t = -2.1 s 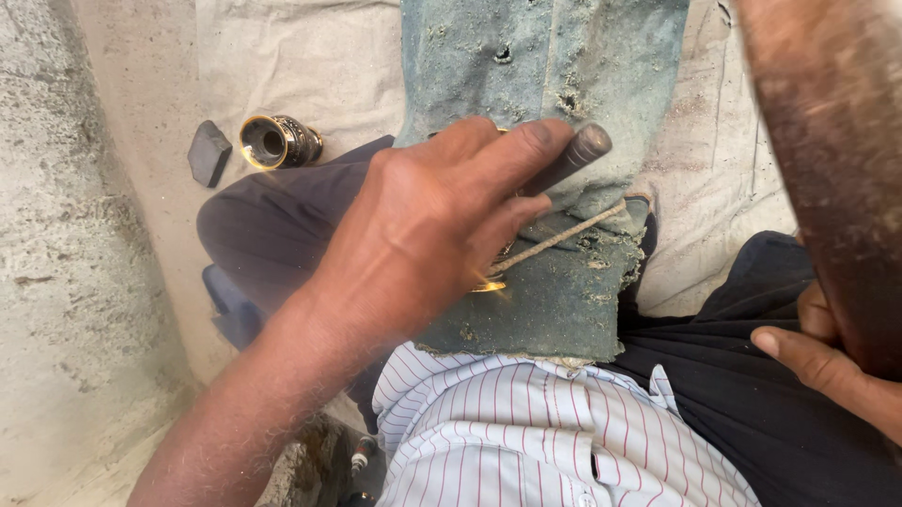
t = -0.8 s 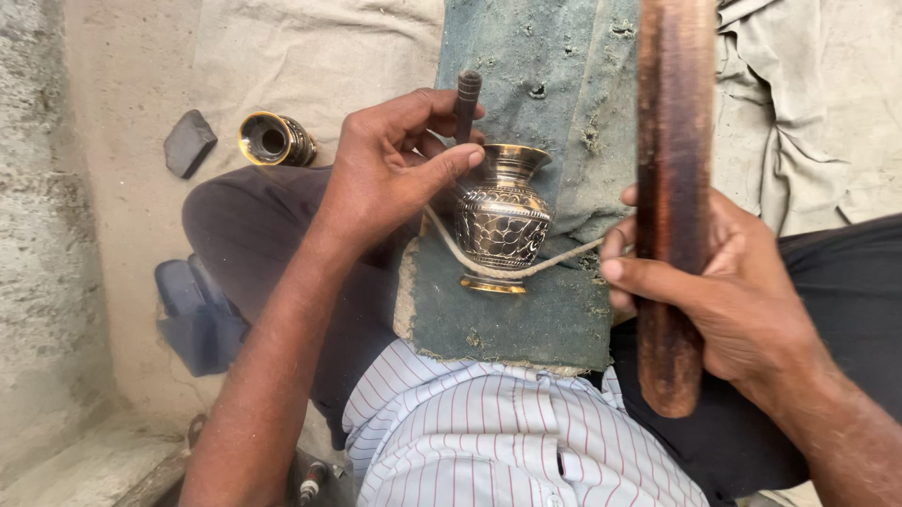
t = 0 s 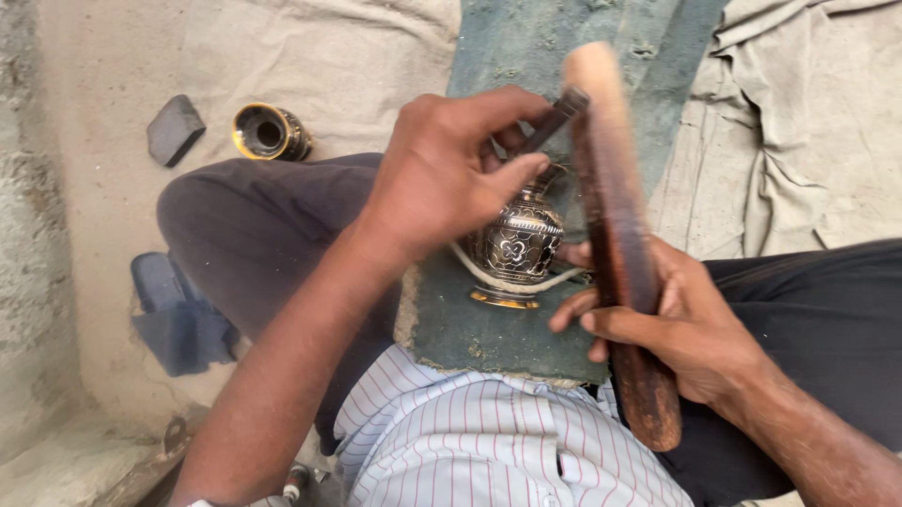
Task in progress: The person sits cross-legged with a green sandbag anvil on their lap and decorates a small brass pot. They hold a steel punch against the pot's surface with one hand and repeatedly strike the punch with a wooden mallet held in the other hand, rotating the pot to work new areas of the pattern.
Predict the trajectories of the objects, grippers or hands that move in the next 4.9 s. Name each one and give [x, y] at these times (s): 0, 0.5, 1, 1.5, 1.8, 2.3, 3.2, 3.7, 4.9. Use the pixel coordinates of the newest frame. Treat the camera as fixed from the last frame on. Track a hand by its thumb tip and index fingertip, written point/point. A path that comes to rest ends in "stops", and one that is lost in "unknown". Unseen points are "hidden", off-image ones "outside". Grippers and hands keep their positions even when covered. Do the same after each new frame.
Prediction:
steel punch: [547, 127] [578, 132] [625, 146] [516, 157] [504, 144] [503, 166] [496, 172] [482, 170] [475, 176]
wooden mallet stick: [617, 242] [688, 226] [826, 267] [744, 193] [853, 215] outside outside outside outside
left hand: [536, 167]/[543, 118] [579, 190]/[584, 132] [614, 190]/[635, 124] [517, 208]/[517, 125] [505, 198]/[509, 118] [495, 216]/[511, 139] [486, 212]/[507, 139] [478, 212]/[492, 135] [472, 213]/[480, 143]
right hand: [590, 316]/[577, 239] [644, 291]/[653, 240] [727, 306]/[750, 248] [667, 300]/[695, 228] [731, 290]/[771, 226] outside outside outside outside

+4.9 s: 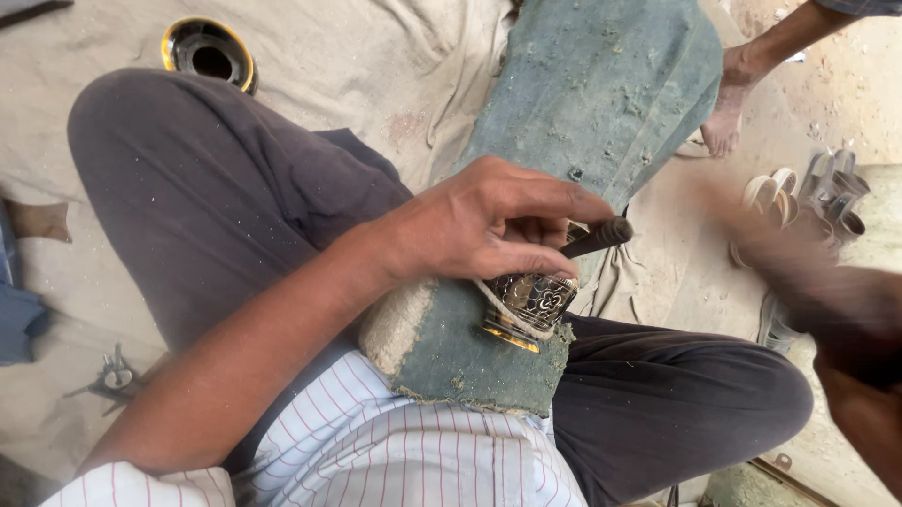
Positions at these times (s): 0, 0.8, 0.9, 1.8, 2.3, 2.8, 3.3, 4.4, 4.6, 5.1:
steel punch: [592, 242] [588, 238] [588, 236] [579, 237] [573, 202] [674, 265] [689, 272] [693, 281] [690, 281] [707, 289]
wooden mallet stick: [803, 268] [878, 311] [794, 259] [811, 243] [838, 310] [713, 338] [770, 320] [737, 390] [732, 280] [707, 419]
left hand: [572, 273]/[615, 219] [564, 269]/[609, 207] [565, 269]/[610, 208] [557, 272]/[599, 214] [569, 250]/[589, 185] [659, 304]/[689, 249] [671, 299]/[703, 252] [666, 306]/[711, 264] [665, 304]/[710, 265] [690, 311]/[724, 270]
right hand: [835, 337]/[837, 323] [844, 325]/[857, 343] [845, 328]/[856, 349] [858, 315]/[859, 330] [758, 337]/[794, 286] [678, 363]/[677, 309] [697, 374]/[715, 350] [700, 351]/[705, 348] [675, 365]/[676, 354] [672, 377]/[679, 355]

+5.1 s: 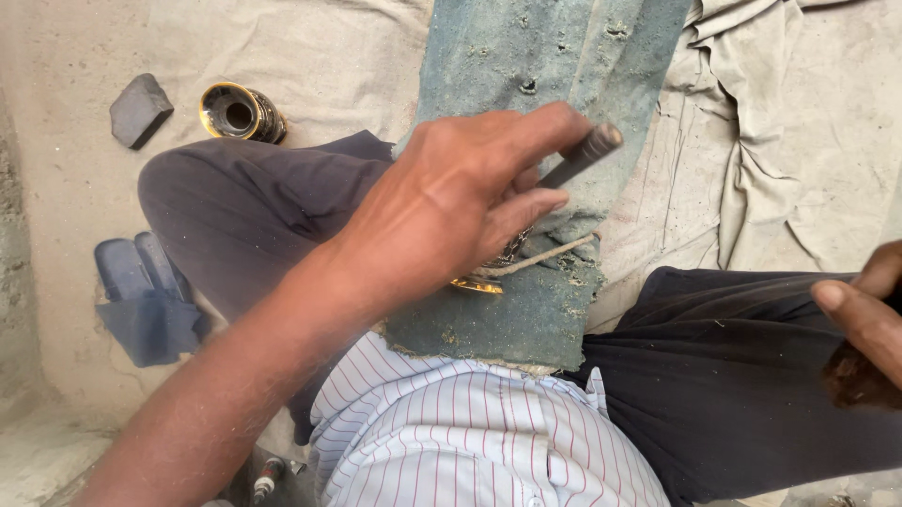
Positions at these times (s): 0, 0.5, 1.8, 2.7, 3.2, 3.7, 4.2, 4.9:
steel punch: [576, 161] [588, 162] [585, 169] [450, 195] [502, 212] [491, 202] [496, 200] [500, 207]
wooden mallet stick: [863, 369] [808, 189] [773, 207] [799, 247] outside outside outside [886, 186]
left hand: [570, 196]/[583, 129] [570, 202]/[593, 132] [571, 204]/[593, 141] [453, 237]/[450, 174] [500, 244]/[495, 177] [490, 246]/[483, 175] [496, 247]/[493, 172] [494, 252]/[490, 180]
right hand: [789, 314]/[803, 282] [774, 301]/[784, 233] [785, 299]/[806, 218] [742, 256]/[753, 210] [831, 323]/[863, 273] [901, 311]/outside outside [869, 306]/outside

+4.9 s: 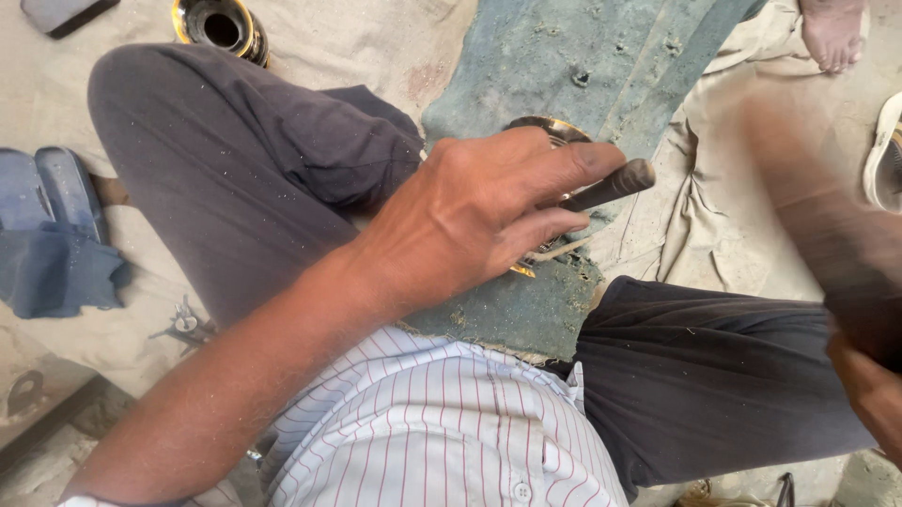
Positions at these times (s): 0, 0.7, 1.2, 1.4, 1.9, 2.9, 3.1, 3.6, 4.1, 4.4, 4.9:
steel punch: [606, 190] [597, 201] [565, 170] [568, 165] [574, 175] [564, 182] [528, 158] [562, 158] [584, 181] [603, 194] [604, 194]
wooden mallet stick: [832, 232] [824, 217] [858, 169] [843, 182] [810, 213] [818, 186] [822, 175] [653, 225] [861, 199] [807, 226] [875, 231]
left hand: [580, 235]/[610, 160] [580, 229]/[619, 165] [556, 214]/[570, 141] [561, 208]/[577, 128] [562, 219]/[580, 146] [552, 220]/[581, 148] [531, 191]/[549, 140] [543, 201]/[559, 136] [582, 223]/[594, 155] [586, 225]/[604, 163] [587, 230]/[614, 162]
right hand: [805, 328]/[827, 332] [791, 324]/[815, 335] [799, 314]/[832, 312] [819, 314]/[851, 309] [828, 315]/[860, 303] [827, 350]/[853, 314] [699, 303]/[729, 254] [605, 295]/[614, 242] [771, 347]/[782, 320] [780, 327]/[805, 299] [752, 337]/[807, 312]

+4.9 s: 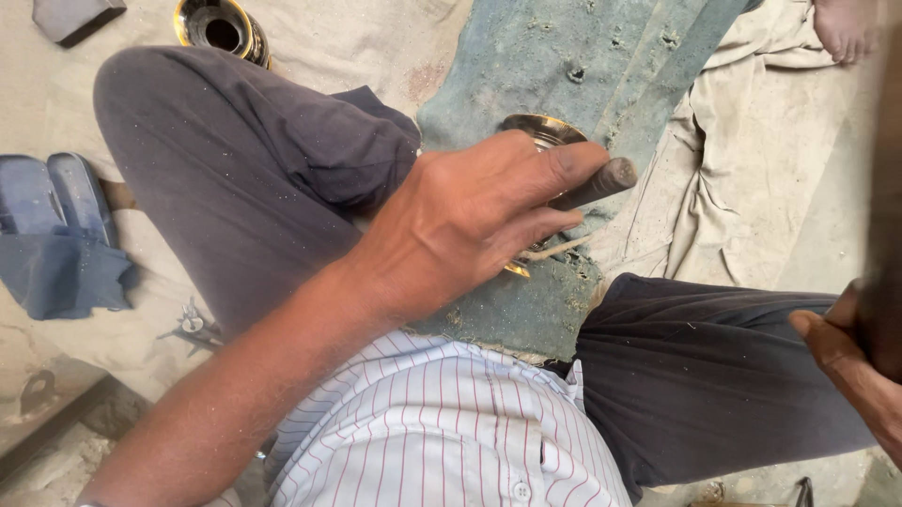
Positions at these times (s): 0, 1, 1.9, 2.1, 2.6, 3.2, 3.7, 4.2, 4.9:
steel punch: [591, 189] [594, 198] [586, 133] [577, 131] [597, 134] [594, 138] [589, 134] [584, 146] [590, 136]
wooden mallet stick: [885, 225] [825, 235] [846, 382] [853, 326] [855, 61] [798, 114] [730, 139] [835, 90] [727, 134]
left hand: [576, 225]/[598, 156] [568, 234]/[617, 157] [582, 189]/[593, 98] [580, 180]/[580, 83] [590, 185]/[597, 101] [593, 177]/[596, 108] [588, 180]/[579, 110] stops
right hand: [759, 336]/[815, 309] [792, 342]/[814, 337] [825, 329]/[835, 316] [786, 287]/[810, 290] [802, 206]/[819, 247] [793, 214]/[799, 253] [789, 204]/[792, 240] [793, 207]/[777, 244] [783, 178]/[797, 182]

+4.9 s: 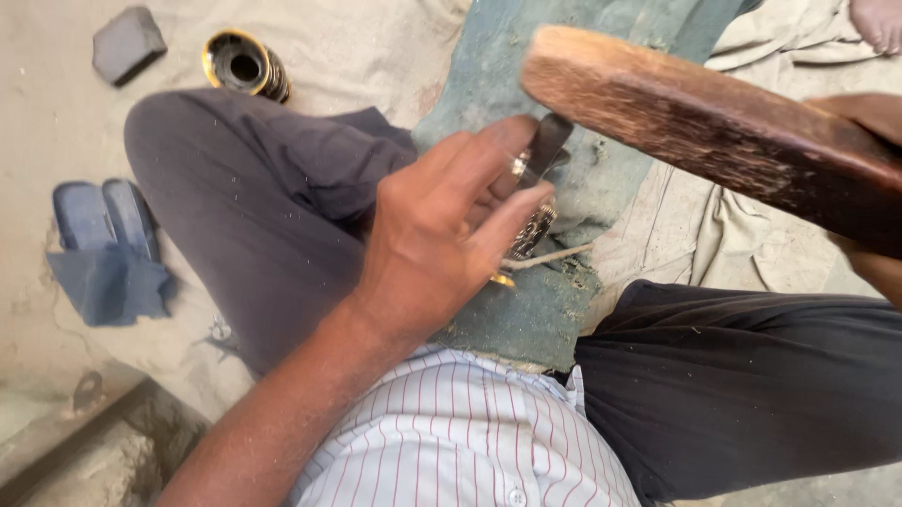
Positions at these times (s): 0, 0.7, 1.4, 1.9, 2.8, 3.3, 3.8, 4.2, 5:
steel punch: [541, 151] [544, 169] [540, 166] [540, 165] [532, 168] [534, 172] [519, 141] [531, 149] [541, 157]
wooden mallet stick: [733, 138] [740, 151] [739, 152] [857, 97] [842, 85] [897, 83] [813, 104] [812, 118] [812, 140]
left hand: [544, 197]/[531, 126] [545, 200]/[538, 141] [542, 207]/[537, 144] [544, 203]/[537, 141] [536, 208]/[527, 138] [534, 215]/[530, 142] [533, 189]/[520, 120] [539, 195]/[529, 124] [542, 198]/[534, 128]
right hand: [793, 182]/[812, 185] [798, 232]/[810, 211] [799, 216]/[828, 229] [784, 207]/[807, 217] [793, 211]/[802, 216] [824, 234]/[840, 266] [827, 221]/[860, 233] [828, 214]/[855, 232] [832, 235]/[856, 261]

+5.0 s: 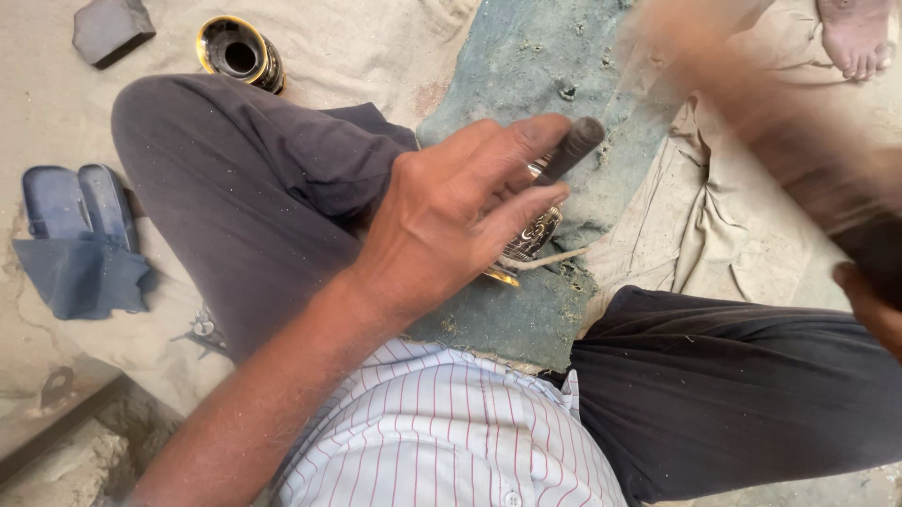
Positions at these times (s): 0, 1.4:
steel punch: [564, 158] [560, 185]
wooden mallet stick: [796, 155] [872, 118]
left hand: [562, 198]/[559, 128] [563, 223]/[558, 165]

